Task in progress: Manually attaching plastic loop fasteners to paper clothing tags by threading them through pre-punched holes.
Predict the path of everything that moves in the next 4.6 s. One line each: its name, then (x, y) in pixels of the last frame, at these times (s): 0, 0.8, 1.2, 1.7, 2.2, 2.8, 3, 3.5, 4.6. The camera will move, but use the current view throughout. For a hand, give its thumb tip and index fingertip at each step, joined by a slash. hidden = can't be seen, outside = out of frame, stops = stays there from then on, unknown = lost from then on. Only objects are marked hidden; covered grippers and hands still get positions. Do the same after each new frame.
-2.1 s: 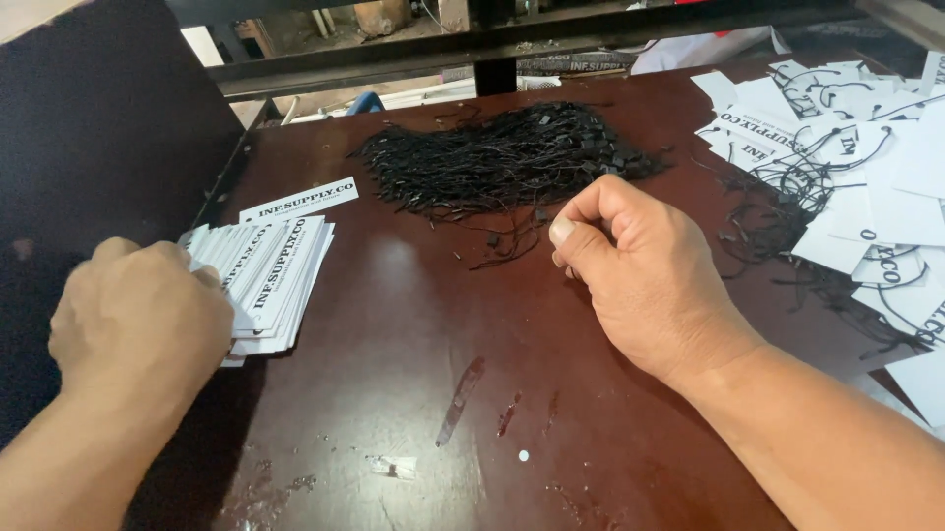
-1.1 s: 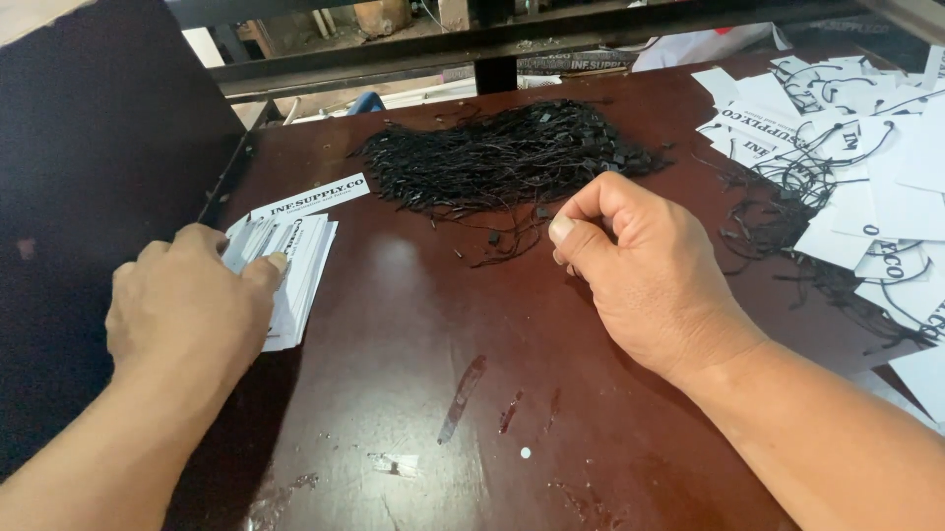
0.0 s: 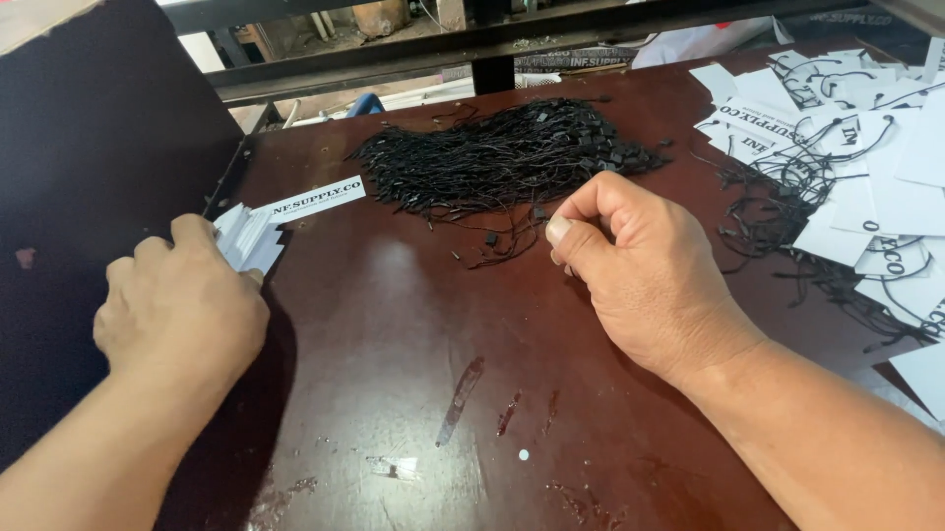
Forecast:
stack of white paper tags: (248, 245) (229, 279) (220, 281) (226, 265) (231, 263) (242, 238) (246, 244) (265, 272) (251, 310)
left hand: (256, 276)/(199, 249) (214, 260)/(181, 240) (207, 279)/(200, 268) (254, 280)/(209, 274) (257, 280)/(182, 252) (233, 275)/(200, 260) (283, 259)/(195, 258) (287, 288)/(210, 276) (310, 248)/(288, 225)

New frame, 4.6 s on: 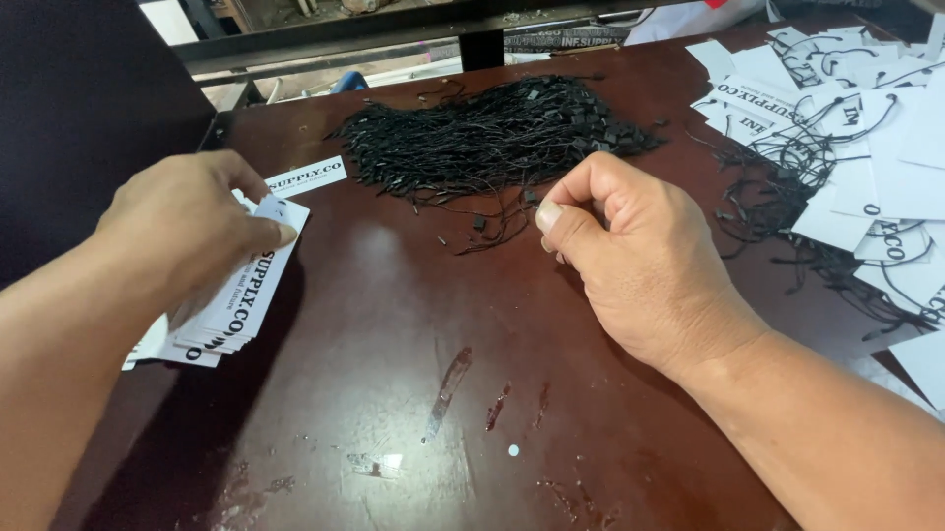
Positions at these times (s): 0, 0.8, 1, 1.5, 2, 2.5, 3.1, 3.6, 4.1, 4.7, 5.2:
white printed paper tag: (244, 265) (265, 237) (291, 230) (478, 268) (522, 276) (514, 282) (533, 293) (574, 285) (563, 255) (601, 202) (639, 148)
black loop fastener string: hidden hidden hidden (538, 230) (538, 208) (533, 207) hidden hidden (516, 192) (573, 149) (651, 90)
left hand: (287, 234)/(262, 210) (239, 174)/(237, 178) (256, 186)/(270, 187) (454, 244)/(474, 233) (506, 261)/(548, 223) (507, 276)/(552, 218) (515, 223)/(537, 229) (521, 206)/(521, 232) (464, 207)/(475, 218) (452, 200)/(463, 209) (437, 189)/(448, 204)
right hand: (550, 216)/(551, 241) (548, 216)/(548, 242) (548, 215)/(549, 242) (550, 217)/(550, 238) (554, 213)/(547, 231) (555, 213)/(549, 235) (548, 213)/(543, 235) (557, 204)/(535, 239) (567, 210)/(544, 202) (629, 188)/(616, 160) (643, 195)/(631, 155)

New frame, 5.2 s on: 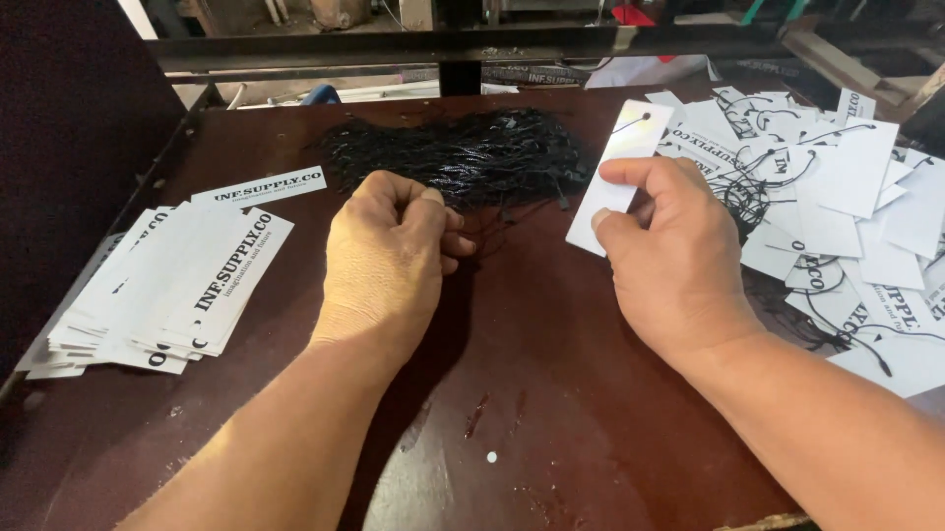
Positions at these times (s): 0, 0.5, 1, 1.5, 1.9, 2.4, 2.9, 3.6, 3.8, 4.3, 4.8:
white printed paper tag: (614, 177) (685, 134) (761, 165) (772, 200) stops
black loop fastener string: (626, 127) (698, 108) (776, 123) (753, 162) stops
black loop fastener string: hidden hidden hidden hidden hidden hidden hidden hidden hidden (536, 228) (576, 206)
left hand: (428, 202)/(438, 216) (432, 212)/(446, 223) (464, 229)/(468, 248) (457, 226)/(468, 245) (456, 227)/(465, 242) (459, 221)/(464, 241) (457, 223)/(464, 242) (457, 225)/(464, 243) (461, 225)/(466, 243) (527, 257)/(544, 177) (512, 232)/(525, 218)
right hand: (615, 220)/(605, 183) (651, 207)/(683, 144) (759, 199)/(758, 157) (797, 214)/(788, 189) (687, 178)/(660, 153) (576, 229)/(557, 220) (576, 230)/(571, 231) (590, 208)/(607, 231) (592, 211)/(606, 216) (565, 229)/(554, 227) (625, 215)/(606, 204)

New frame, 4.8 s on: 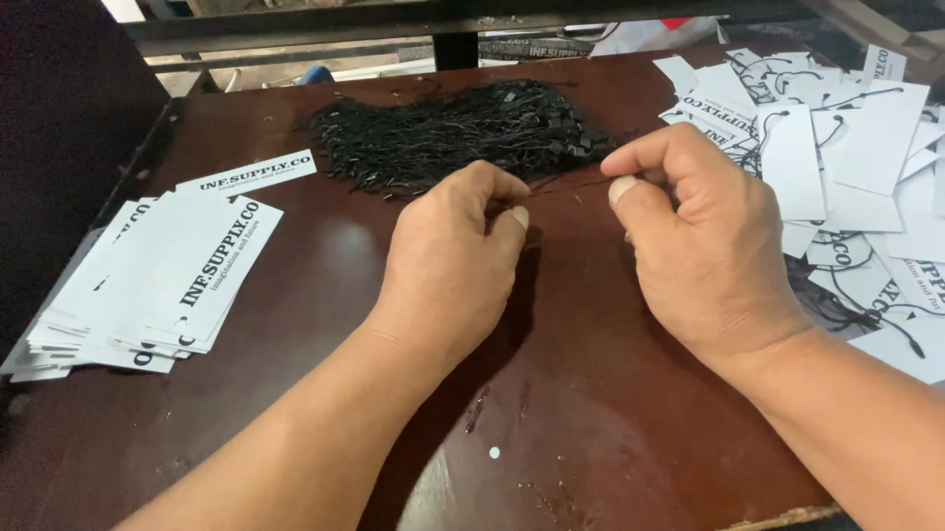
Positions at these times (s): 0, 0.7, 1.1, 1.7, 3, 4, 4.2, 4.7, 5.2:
black loop fastener string: (579, 183) hidden hidden hidden (550, 232) (541, 234) (539, 229) (532, 257) (541, 248)
left hand: (510, 213)/(524, 197) (494, 198)/(504, 209) (424, 202)/(438, 203) (497, 231)/(538, 172) (516, 237)/(543, 166) (512, 238)/(520, 237) (501, 237)/(514, 228) (529, 244)/(525, 217) (526, 240)/(530, 227)
right hand: (631, 190)/(611, 179) (668, 170)/(659, 158) (668, 169)/(660, 155) (579, 236)/(567, 162) (568, 212)/(573, 247) (566, 225)/(565, 258) (573, 221)/(564, 255) (537, 266)/(538, 253) (547, 250)/(545, 264)

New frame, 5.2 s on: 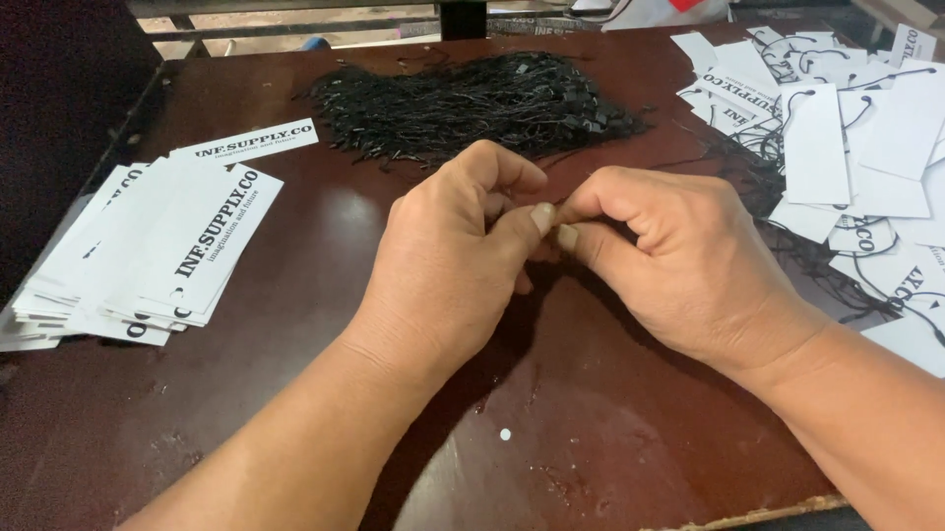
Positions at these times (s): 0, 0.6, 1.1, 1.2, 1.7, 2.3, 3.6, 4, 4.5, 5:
white printed paper tag: (223, 242) (237, 203) (244, 183) (239, 189) (197, 138) (340, 172) (521, 134) (551, 195) (516, 188) (520, 231)
left hand: (543, 214)/(546, 202) (310, 164)/(287, 154) (238, 212)/(181, 190) (231, 206)/(171, 191) (205, 140)/(187, 164) (301, 128)/(325, 114) (475, 205)/(502, 168) (483, 208)/(530, 175) (476, 154)/(460, 146) (479, 194)/(508, 160)
right hand: (563, 227)/(561, 241) (582, 216)/(585, 235) (582, 213)/(587, 236) (581, 212)/(586, 235) (582, 212)/(587, 235) (582, 212)/(587, 235) (585, 206)/(586, 229) (618, 171)/(622, 190) (585, 206)/(591, 224) (575, 218)/(580, 231)

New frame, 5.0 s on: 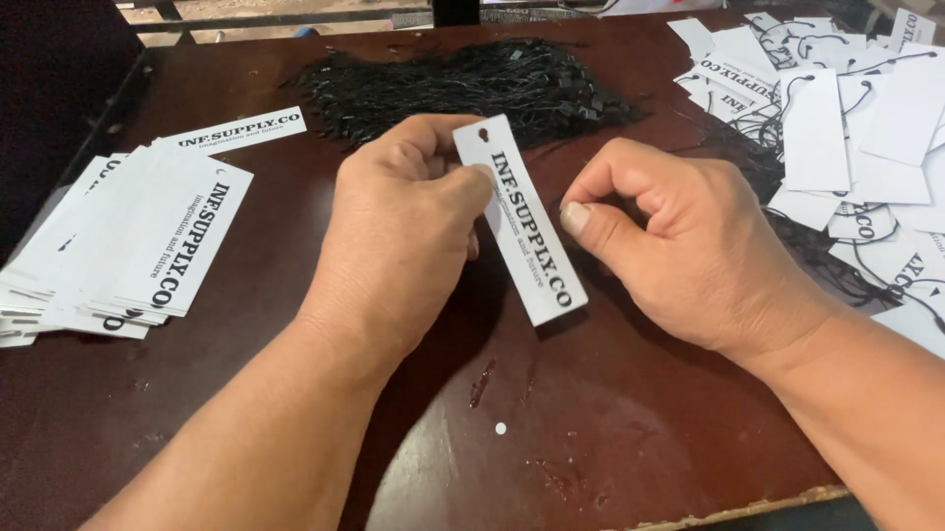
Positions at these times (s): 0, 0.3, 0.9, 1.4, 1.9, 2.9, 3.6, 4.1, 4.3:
white printed paper tag: (521, 220) (560, 266) (562, 268) (561, 273) (568, 286) (574, 287) (577, 300) (604, 296) (607, 296)
black loop fastener string: (560, 212) (559, 209) (562, 199) (566, 191) (572, 191) (561, 193) (557, 205) hidden hidden
left hand: (477, 183)/(507, 148) (528, 213)/(555, 187) (554, 203)/(558, 203) (554, 211)/(571, 205) (559, 226)/(571, 222) (551, 211)/(572, 219) (563, 222)/(555, 220) (558, 205)/(558, 215) (558, 206)/(556, 215)
right hand: (576, 208)/(581, 221) (575, 206)/(582, 219) (551, 206)/(582, 226) (576, 198)/(590, 213) (589, 188)/(599, 199) (570, 193)/(586, 203) (557, 211)/(579, 210) (559, 203)/(576, 212) (556, 204)/(575, 217)

